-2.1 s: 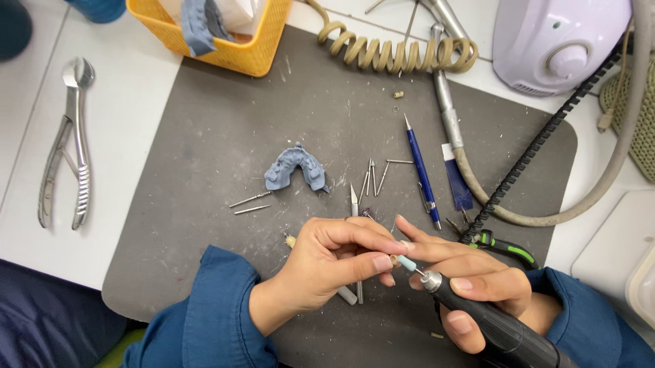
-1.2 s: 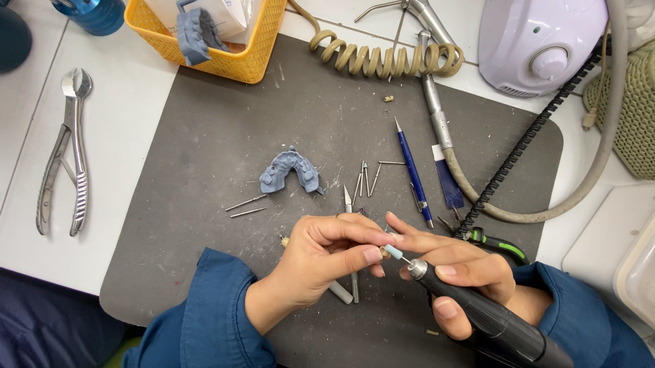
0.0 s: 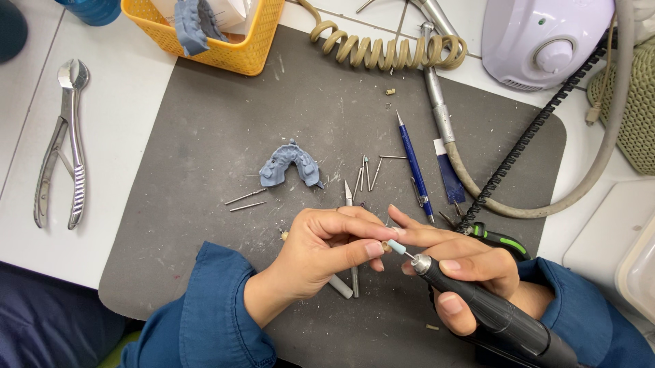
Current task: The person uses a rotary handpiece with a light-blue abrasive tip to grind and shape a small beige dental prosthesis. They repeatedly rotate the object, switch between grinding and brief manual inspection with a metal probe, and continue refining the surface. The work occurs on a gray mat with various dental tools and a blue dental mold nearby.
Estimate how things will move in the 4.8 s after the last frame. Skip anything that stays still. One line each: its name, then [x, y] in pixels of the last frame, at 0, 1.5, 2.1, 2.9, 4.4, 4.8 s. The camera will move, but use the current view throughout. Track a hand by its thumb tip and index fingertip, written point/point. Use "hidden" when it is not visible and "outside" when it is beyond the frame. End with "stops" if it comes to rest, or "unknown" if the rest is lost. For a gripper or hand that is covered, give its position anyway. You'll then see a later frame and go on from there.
black rotary handpiece: [488, 309] [480, 257] [475, 242] [458, 237] [432, 237] [421, 216]
small beige dental prosthesis: [387, 247] [381, 203] [376, 192] [360, 185] [334, 186] [324, 171]
left hand: [372, 246]/[387, 233] [370, 204]/[383, 191] [365, 193]/[381, 180] [347, 187]/[363, 173] [322, 187]/[336, 170] [309, 171]/[325, 156]
right hand: [447, 291]/[452, 261] [439, 246]/[446, 213] [434, 233]/[441, 199] [413, 234]/[418, 198] [392, 231]/[394, 192] [384, 208]/[388, 168]

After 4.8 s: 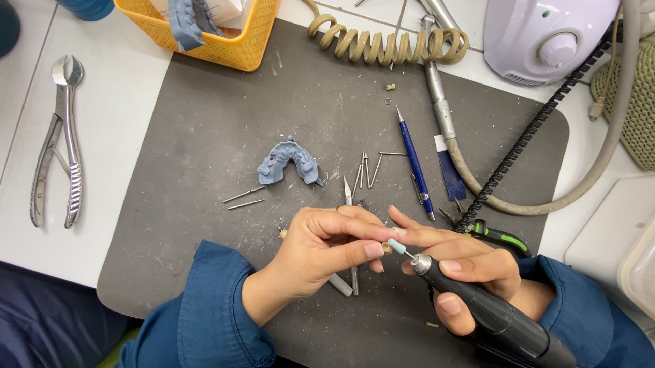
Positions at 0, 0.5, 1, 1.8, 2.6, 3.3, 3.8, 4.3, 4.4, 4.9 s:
black rotary handpiece: [486, 309] [489, 299] [489, 308] [492, 305] [497, 315] [495, 305] [496, 304] [495, 328] [494, 338] [499, 345]
small beige dental prosthesis: [387, 248] [389, 240] [393, 247] [397, 243] [402, 241] [400, 241] [404, 241] [404, 261] [405, 266] [408, 277]
left hand: [371, 246]/[388, 234] [376, 239]/[387, 228] [380, 246]/[389, 237] [382, 243]/[384, 235] [391, 245]/[402, 229] [393, 242]/[403, 232] [395, 242]/[405, 232] [396, 264]/[402, 254] [399, 268]/[404, 258] [401, 281]/[404, 272]
right hand: [446, 290]/[454, 261] [445, 284]/[456, 256] [447, 293]/[456, 261] [450, 288]/[460, 259] [459, 296]/[473, 271] [452, 288]/[468, 260] [455, 290]/[468, 261] [453, 317]/[465, 289] [454, 321]/[466, 295] [458, 329]/[473, 302]

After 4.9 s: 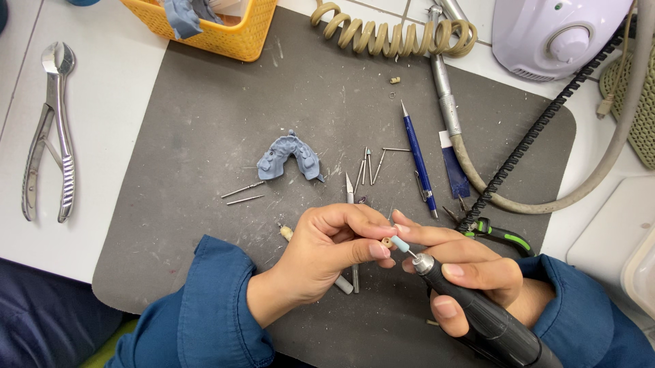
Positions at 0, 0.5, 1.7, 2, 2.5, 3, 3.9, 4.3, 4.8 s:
black rotary handpiece: [481, 312] [484, 314] [489, 328] [487, 318] [507, 300] [503, 300] [498, 319] [497, 326] [501, 322]
small beige dental prosthesis: [387, 243] [390, 244] [391, 239] [391, 242] [388, 239] [389, 240] [393, 254] [392, 263] [394, 255]
left hand: [379, 247]/[383, 238] [381, 245]/[393, 233] [382, 241]/[397, 227] [380, 242]/[397, 230] [376, 237]/[388, 228] [376, 238]/[384, 229] [380, 251]/[393, 244] [379, 259]/[394, 252] [381, 250]/[394, 244]
right hand: [437, 297]/[455, 266] [442, 296]/[458, 265] [448, 311]/[466, 283] [445, 298]/[458, 270] [466, 286]/[468, 257] [464, 286]/[468, 256] [454, 305]/[457, 277] [456, 310]/[464, 282] [460, 305]/[469, 277]

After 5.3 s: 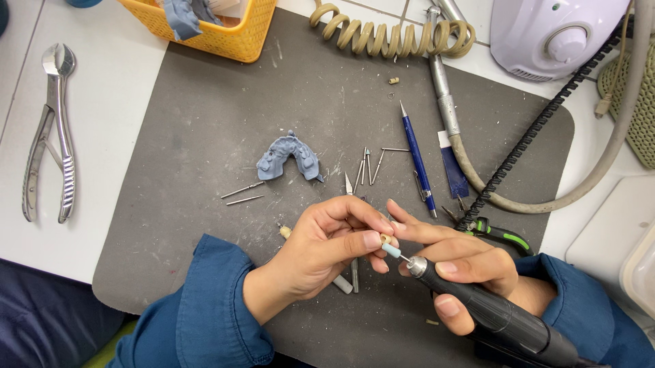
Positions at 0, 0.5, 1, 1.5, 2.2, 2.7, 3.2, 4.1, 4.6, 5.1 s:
black rotary handpiece: [485, 309] [494, 293] [492, 291] [495, 281] [496, 269] [491, 267] [496, 262] [490, 258] [490, 256] [492, 240]
small beige dental prosthesis: [385, 239] [389, 231] [388, 225] [390, 221] [392, 211] [390, 206] [391, 206] [391, 205] [394, 198] [393, 192]
left hand: [372, 234]/[381, 227] [376, 226]/[387, 219] [377, 223]/[388, 217] [377, 216]/[389, 210] [378, 209]/[388, 201] [377, 202]/[388, 196] [379, 201]/[390, 195] [380, 200]/[391, 194] [379, 195]/[391, 189] [379, 187]/[391, 181]
right hand: [439, 294]/[444, 266] [450, 276]/[460, 248] [447, 279]/[453, 249] [453, 266]/[462, 236] [451, 258]/[463, 226] [447, 256]/[454, 225] [451, 252]/[459, 219] [446, 245]/[456, 213] [445, 248]/[450, 214] [447, 232]/[457, 195]

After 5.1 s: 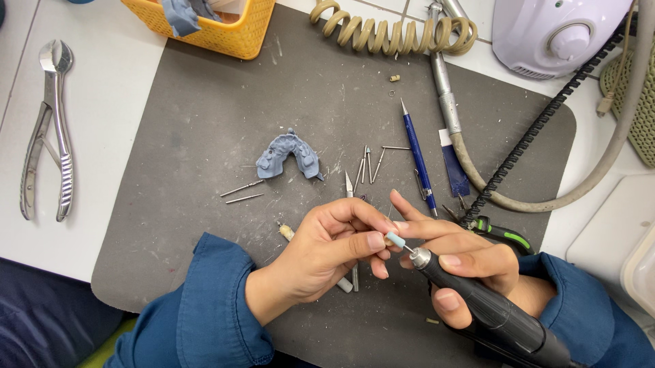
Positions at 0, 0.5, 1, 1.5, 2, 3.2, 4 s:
black rotary handpiece: [484, 305] [485, 301] [486, 290] [488, 288] [479, 305] [491, 286] [480, 260]
small beige dental prosthesis: [388, 241] [389, 233] [389, 229] [390, 224] [388, 214] [391, 248] [402, 245]
left hand: [374, 236]/[386, 229] [374, 230]/[385, 223] [376, 228]/[381, 219] [378, 220]/[375, 216] [379, 216]/[376, 209] [381, 253]/[382, 230] [390, 251]/[394, 226]
right hand: [441, 289]/[451, 258] [444, 286]/[452, 256] [445, 278]/[455, 247] [446, 275]/[458, 244] [427, 286]/[449, 256] [439, 264]/[449, 237] [415, 248]/[447, 231]

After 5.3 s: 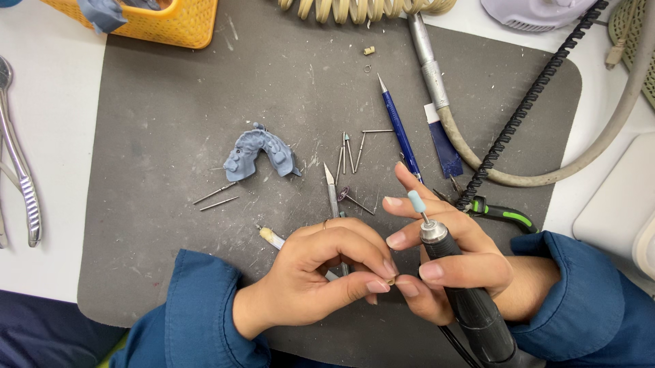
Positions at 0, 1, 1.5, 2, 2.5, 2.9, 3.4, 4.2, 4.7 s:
black rotary handpiece: [468, 297] [461, 339] [464, 350] [464, 358] [465, 363] [469, 361] [471, 351] [475, 333] [477, 323]
small beige dental prosthesis: [390, 281] [365, 264] [369, 273] [372, 277] [373, 279] [373, 278] [371, 266] [371, 255] [371, 247]
left hand: [378, 284]/[381, 271] [351, 262]/[364, 250] [357, 272]/[365, 258] [359, 277]/[368, 265] [359, 279]/[368, 265] [359, 278]/[368, 265] [360, 267]/[366, 253] [358, 253]/[361, 242] [356, 246]/[359, 235]
right hand: [402, 280]/[433, 265] [433, 346]/[438, 285] [427, 336]/[421, 305] [426, 343]/[413, 310] [428, 340]/[429, 318] [425, 342]/[427, 313] [425, 330]/[427, 300] [424, 311]/[434, 280] [425, 306]/[432, 272]

